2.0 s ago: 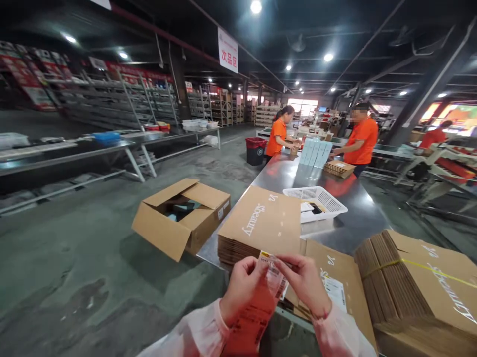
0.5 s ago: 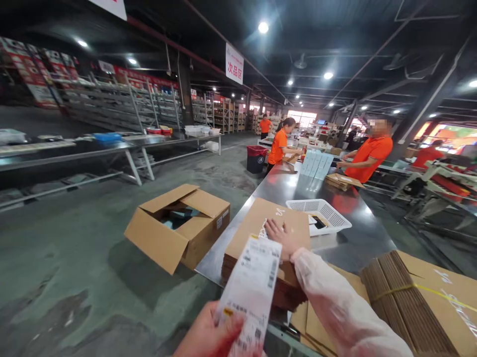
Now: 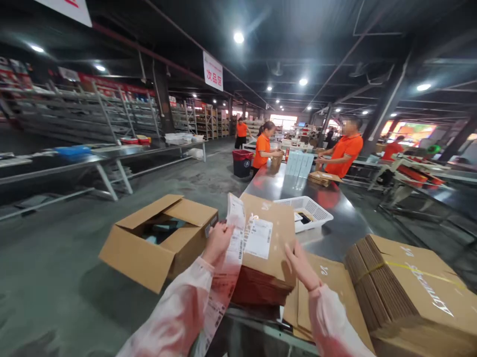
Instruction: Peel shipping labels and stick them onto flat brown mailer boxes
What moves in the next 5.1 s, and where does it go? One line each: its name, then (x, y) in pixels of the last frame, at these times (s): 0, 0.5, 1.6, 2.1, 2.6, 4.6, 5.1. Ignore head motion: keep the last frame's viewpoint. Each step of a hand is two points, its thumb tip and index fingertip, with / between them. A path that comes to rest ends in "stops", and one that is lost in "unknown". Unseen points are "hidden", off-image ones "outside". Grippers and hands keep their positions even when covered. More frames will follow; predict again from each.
strip of shipping labels: (226, 263) (266, 272) (247, 293) (251, 277) (256, 256) hidden (266, 278)
flat brown mailer box: (262, 236) (333, 284) (322, 285) (322, 285) (322, 285) hidden hidden
flat brown mailer box: hidden (249, 237) (249, 237) (261, 237) (320, 239) (333, 301) hidden
left hand: (238, 223)/(238, 231) (267, 282)/(265, 268) (251, 305)/(256, 306) unknown

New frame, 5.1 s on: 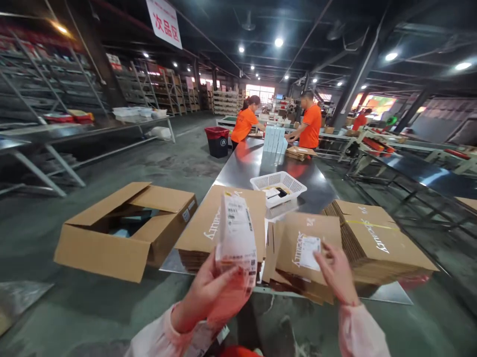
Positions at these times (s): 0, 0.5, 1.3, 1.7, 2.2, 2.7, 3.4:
strip of shipping labels: (236, 253) (227, 299) (217, 280) (221, 274) (195, 262) (222, 225) (232, 262)
flat brown mailer box: (309, 248) (285, 246) (285, 246) (285, 246) (285, 246) (285, 246) hidden
flat brown mailer box: (216, 220) (216, 220) (216, 220) (216, 220) (228, 218) (275, 210) (288, 249)
left hand: (239, 266)/(240, 252) (233, 263)/(233, 270) (221, 245)/(217, 259) (219, 280)/(230, 275) (201, 216)/(206, 223) (221, 214)/(227, 214) (232, 257)/(235, 258)
right hand: (316, 255)/(317, 246) (237, 264)/(236, 257) (223, 247)/(223, 248) (233, 203)/(237, 199) (237, 249)/(234, 240) (305, 231)/(304, 222) (230, 263)/(228, 256)

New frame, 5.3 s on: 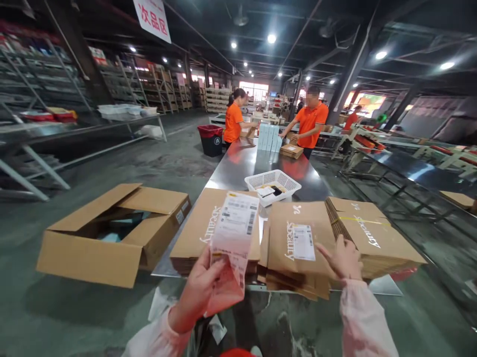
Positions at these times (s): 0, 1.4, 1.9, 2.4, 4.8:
strip of shipping labels: (231, 246) (181, 286) (196, 241) (256, 262) (242, 264)
flat brown mailer box: (300, 238) (291, 248) (291, 248) hidden hidden
flat brown mailer box: (211, 224) (211, 224) (233, 218) (296, 251) (296, 251)
left hand: (229, 257)/(227, 242) (182, 282)/(192, 281) (205, 213)/(206, 215) (243, 275)/(245, 257) (242, 268)/(238, 263)
right hand: (314, 241)/(324, 231) (211, 253)/(202, 238) (259, 231)/(265, 218) (256, 268)/(250, 259) (234, 283)/(230, 266)

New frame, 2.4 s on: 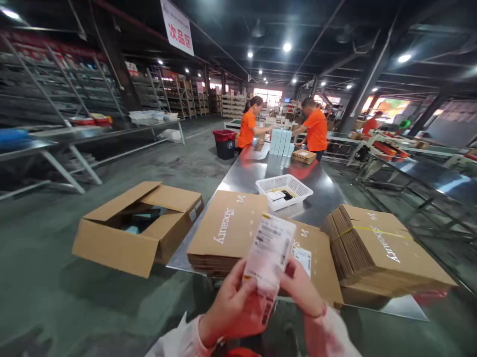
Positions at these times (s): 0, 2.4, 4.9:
strip of shipping labels: (267, 263) (253, 264) (250, 269)
left hand: (255, 274)/(257, 258) (253, 268)/(249, 264) unknown
right hand: (267, 268)/(261, 260) (246, 281)/(242, 265) (244, 302)/(244, 284)

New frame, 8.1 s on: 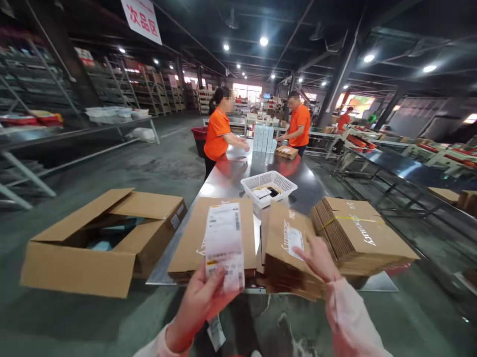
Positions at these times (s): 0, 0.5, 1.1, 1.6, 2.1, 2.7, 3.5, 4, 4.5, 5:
strip of shipping labels: (224, 248) (224, 286) (218, 257) (186, 286) (196, 242) (240, 271) (219, 307) (213, 282) (205, 259) (199, 239)
flat brown mailer box: (209, 233) (209, 233) (209, 233) (209, 233) (228, 230) (292, 246) stops
flat brown mailer box: hidden hidden hidden hidden hidden (214, 228) (214, 228) (214, 228) (214, 228) (233, 223)
left hand: (225, 267)/(227, 255) (223, 270)/(225, 271) (222, 272)/(225, 267) (181, 312)/(194, 300) (196, 224)/(200, 230) (233, 281)/(236, 264) (218, 279)/(213, 292) (219, 268)/(219, 266) unknown
right hand: (292, 250)/(295, 241) (225, 270)/(222, 266) (219, 226)/(221, 226) (207, 252)/(202, 235) (253, 236)/(255, 229) (237, 280)/(234, 271) (220, 277)/(219, 276) (218, 233)/(220, 233) (204, 262)/(199, 242) unknown

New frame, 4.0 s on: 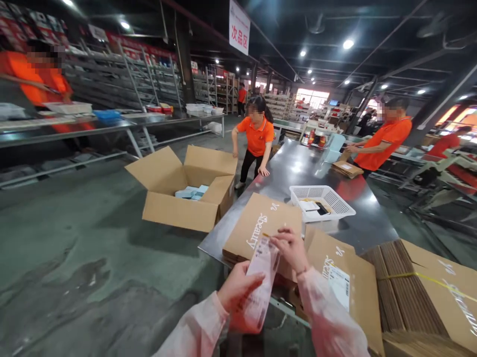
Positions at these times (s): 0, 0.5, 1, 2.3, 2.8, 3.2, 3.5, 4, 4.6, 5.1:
strip of shipping labels: (258, 286) (254, 259) (251, 237) (256, 273) (252, 252) (250, 239) (275, 249) (265, 306) (252, 286) (240, 262)
flat brown mailer box: (263, 230) (263, 230) (284, 234) (340, 281) (340, 281) (340, 281) hidden hidden hidden hidden
flat brown mailer box: hidden hidden hidden (272, 240) (272, 240) (283, 246) (347, 268) (342, 287) stops
right hand: (270, 238)/(271, 239) (250, 261)/(249, 238) unknown

